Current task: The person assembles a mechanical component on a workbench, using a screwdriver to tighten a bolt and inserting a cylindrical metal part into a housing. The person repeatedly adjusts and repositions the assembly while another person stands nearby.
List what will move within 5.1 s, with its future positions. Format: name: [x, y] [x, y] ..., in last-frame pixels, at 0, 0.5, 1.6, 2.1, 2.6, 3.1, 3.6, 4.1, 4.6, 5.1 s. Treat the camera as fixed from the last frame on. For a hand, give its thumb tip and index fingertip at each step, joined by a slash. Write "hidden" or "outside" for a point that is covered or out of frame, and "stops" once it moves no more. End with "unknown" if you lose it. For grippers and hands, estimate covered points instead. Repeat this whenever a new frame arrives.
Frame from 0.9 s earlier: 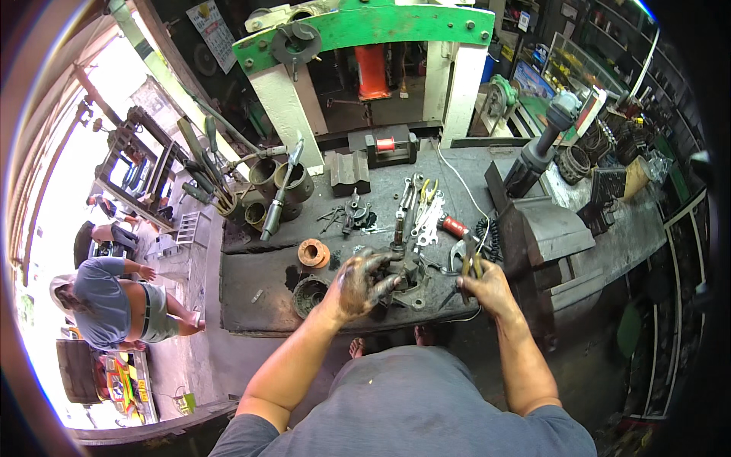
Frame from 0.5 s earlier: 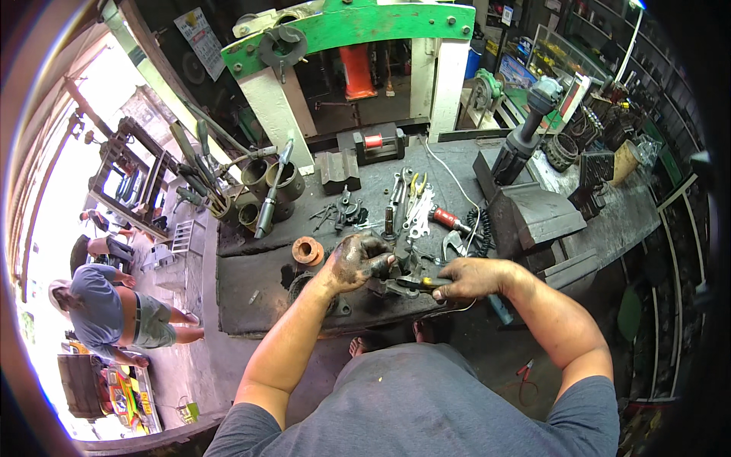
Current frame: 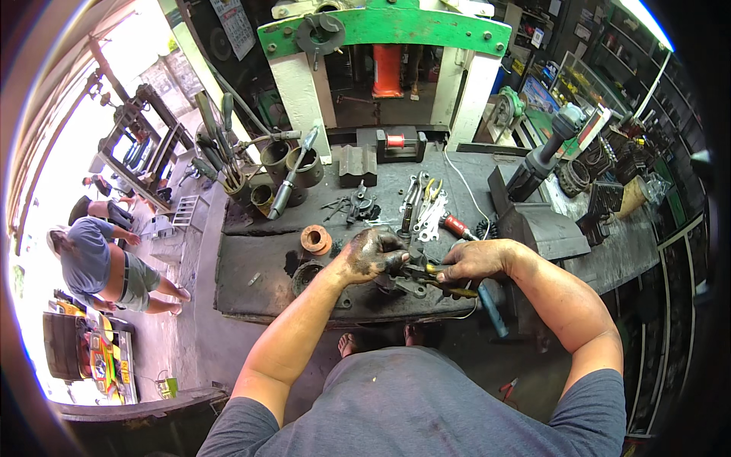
yellow-handled pliers: [432, 273] [428, 270] [475, 262] [497, 264] stops
small metal retaining ring: [404, 259] [406, 260] [404, 251] [400, 247] [404, 246] [418, 250] [413, 256] [383, 246] [391, 252] [398, 253]
left hand: [408, 259]/[402, 253] [407, 258]/[400, 249] [402, 261]/[395, 252] [399, 261]/[392, 253] [405, 260]/[399, 247] [412, 256]/[407, 249] [412, 259]/[403, 252] [385, 245]/[382, 244] [392, 254]/[385, 249] [398, 255]/[382, 231]
right hand: [437, 279]/[444, 285] [429, 278]/[442, 283] [465, 270]/[476, 262] [408, 241]/[403, 235] [409, 232]/[407, 231] [426, 239]/[422, 240] [469, 245]/[471, 243] [468, 245]/[472, 238] [399, 255]/[391, 246] [406, 248]/[404, 239]

